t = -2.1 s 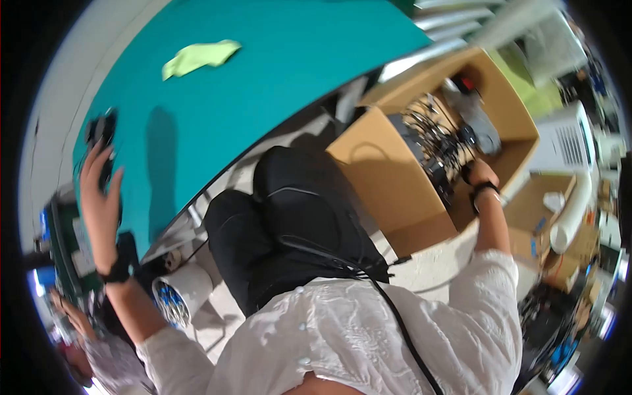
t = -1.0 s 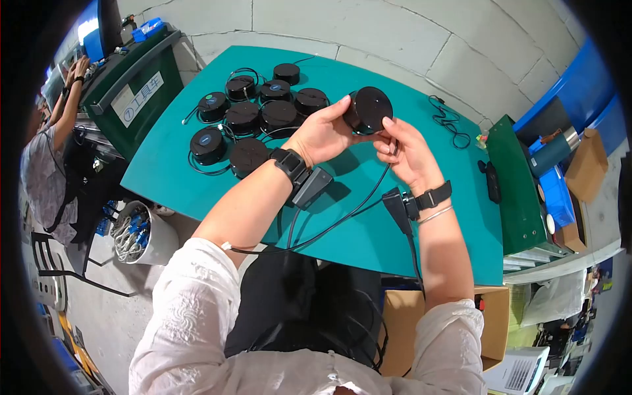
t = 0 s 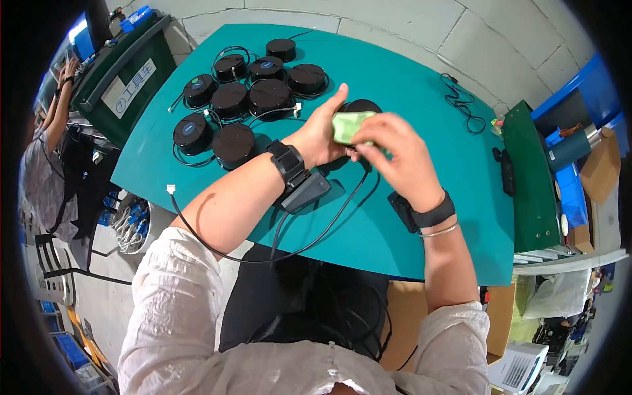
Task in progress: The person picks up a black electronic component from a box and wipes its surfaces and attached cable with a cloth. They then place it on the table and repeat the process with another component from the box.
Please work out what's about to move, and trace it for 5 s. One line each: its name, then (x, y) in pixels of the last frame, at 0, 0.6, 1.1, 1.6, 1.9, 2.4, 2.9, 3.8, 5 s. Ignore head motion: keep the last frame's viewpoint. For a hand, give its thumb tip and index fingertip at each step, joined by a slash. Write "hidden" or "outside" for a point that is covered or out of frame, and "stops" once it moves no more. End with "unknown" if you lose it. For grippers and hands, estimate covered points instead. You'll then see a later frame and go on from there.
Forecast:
round black component with cable: (360, 117) (359, 129) (372, 123) (376, 130) (390, 130) (392, 123) (382, 129) (386, 137) (369, 106)
light green cloth: (351, 127) (359, 119) (374, 98) (389, 119) (391, 111) (407, 120) (403, 121) (388, 113) (349, 120)
left hand: (342, 83)/(374, 111) (352, 88)/(380, 112) (383, 123)/(381, 97) (372, 97)/(388, 108) (383, 128)/(384, 120) (384, 116)/(395, 112) (366, 102)/(390, 122) (381, 131)/(390, 120) (344, 92)/(379, 105)
right hand: (364, 149)/(359, 137) (371, 142)/(362, 124) (389, 129)/(386, 100) (367, 150)/(383, 90) (377, 141)/(407, 79) (377, 142)/(409, 80) (371, 149)/(400, 82) (383, 145)/(389, 90) (373, 141)/(358, 114)

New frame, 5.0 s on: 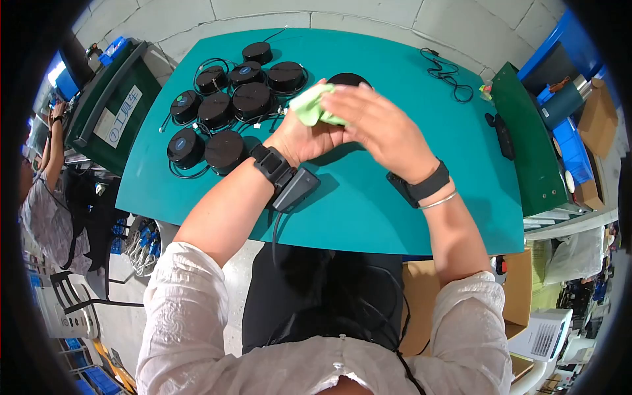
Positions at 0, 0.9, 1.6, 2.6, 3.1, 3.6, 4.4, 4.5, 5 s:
round black component with cable: (347, 91) (329, 90) (371, 116) (365, 98) (357, 110) (352, 95) stops
light green cloth: (316, 105) (359, 86) (401, 103) (445, 129) stops
left hand: (320, 82)/(356, 88) (309, 79)/(345, 79) (359, 105)/(371, 94) (357, 109)/(357, 81) (358, 106)/(354, 79) (346, 91)/(343, 56) (355, 113)/(353, 81) (355, 102)/(350, 80) (350, 90)/(348, 82)
right hand: (353, 123)/(332, 99) (369, 119)/(351, 103) (408, 99)/(394, 83) (369, 107)/(380, 76) (373, 103)/(368, 84) (389, 89)/(379, 78) (370, 113)/(363, 71) (368, 105)/(372, 64) (359, 110)/(370, 65)

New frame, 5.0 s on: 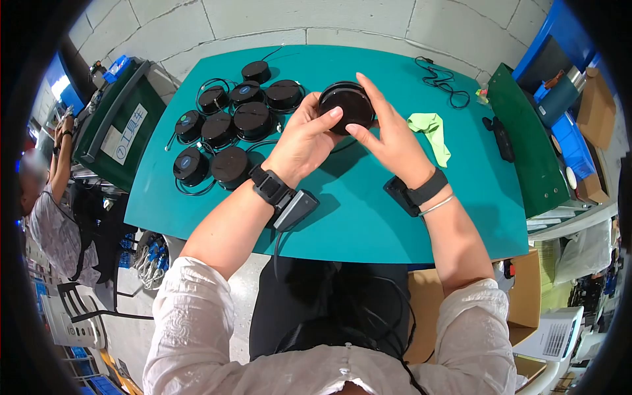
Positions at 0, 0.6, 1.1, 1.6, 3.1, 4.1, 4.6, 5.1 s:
round black component with cable: (347, 108) (343, 106) (350, 107) (348, 120) (339, 131) (324, 105) (347, 102) (353, 126)
left hand: (341, 107)/(340, 98) (350, 115)/(344, 88) (350, 113)/(352, 100) (349, 116)/(349, 95) (331, 111)/(345, 112) (306, 92)/(320, 86) (302, 84)/(338, 84) (321, 89)/(359, 105)
right hand: (351, 124)/(360, 80) (359, 121)/(355, 78) (361, 119)/(366, 75) (377, 103)/(368, 83) (390, 94)/(374, 98) (352, 147)/(340, 139) (366, 128)/(372, 120) (354, 153)/(343, 133)

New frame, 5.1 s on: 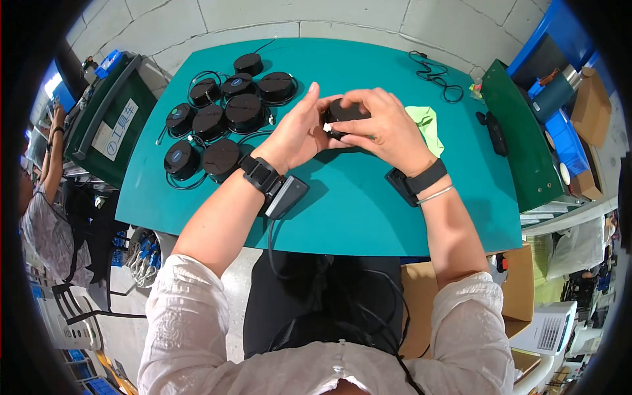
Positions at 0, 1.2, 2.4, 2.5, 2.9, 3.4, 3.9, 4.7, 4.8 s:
round black component with cable: (347, 118) (311, 70) stops
round black component with cable: hidden hidden (484, 301) (484, 301) (483, 299) (480, 296) (478, 298) (496, 293) (499, 293)
left hand: (315, 80)/(353, 97) (365, 154)/(359, 163) (331, 124)/(336, 125) (329, 124)/(335, 125) (315, 122)/(319, 116) (318, 122)/(316, 115) (330, 126)/(328, 119) (342, 129)/(344, 127) (341, 129)/(343, 127)
right hand: (347, 145)/(336, 124) (296, 73)/(319, 58) (475, 321)/(476, 323) (472, 319)/(474, 319) (477, 303)/(483, 303) (473, 298)/(485, 294) (478, 298)/(484, 295) (469, 297)/(476, 294) (472, 295)/(479, 294)

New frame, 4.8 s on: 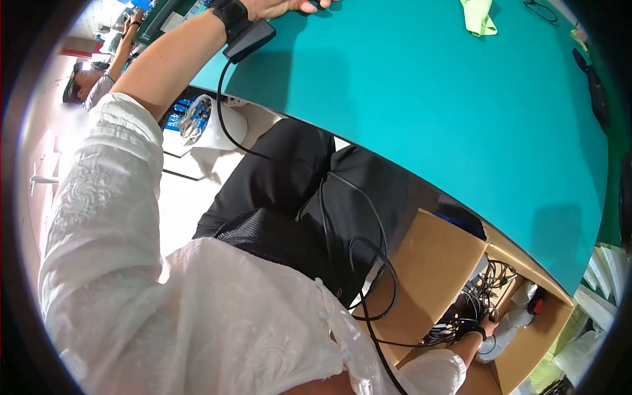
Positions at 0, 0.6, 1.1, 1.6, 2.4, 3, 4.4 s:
round black component with cable: (506, 337) (523, 351) outside hidden outside outside outside
light green cloth: (478, 16) (478, 16) (478, 16) (478, 16) (474, 7) (472, 1) outside
right hand: (487, 314)/(495, 318) (523, 349)/(536, 350) unknown

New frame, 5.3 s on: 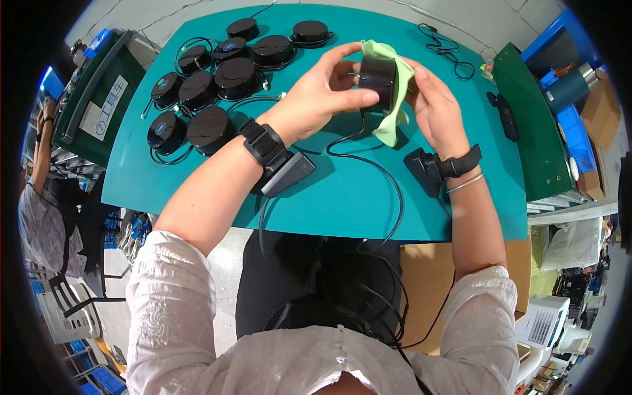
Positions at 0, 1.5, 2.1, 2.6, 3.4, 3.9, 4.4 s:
round black component with cable: (377, 83) (357, 67) (359, 77) (384, 92) (375, 107) (347, 57) (361, 83)
light green cloth: (396, 89) (385, 121) (387, 112) (411, 79) (376, 79) (400, 75) (367, 69)
left hand: (374, 97)/(365, 47) (369, 93)/(359, 44) (363, 110)/(362, 55) (372, 123)/(387, 64) (365, 85)/(380, 84) (313, 36)/(370, 55) (335, 50)/(382, 75)
right hand: (420, 68)/(391, 58) (389, 89)/(374, 79) (395, 85)/(384, 67) (419, 77)/(422, 56) (392, 103)/(391, 63) (417, 76)/(412, 63) (394, 87)/(377, 69)

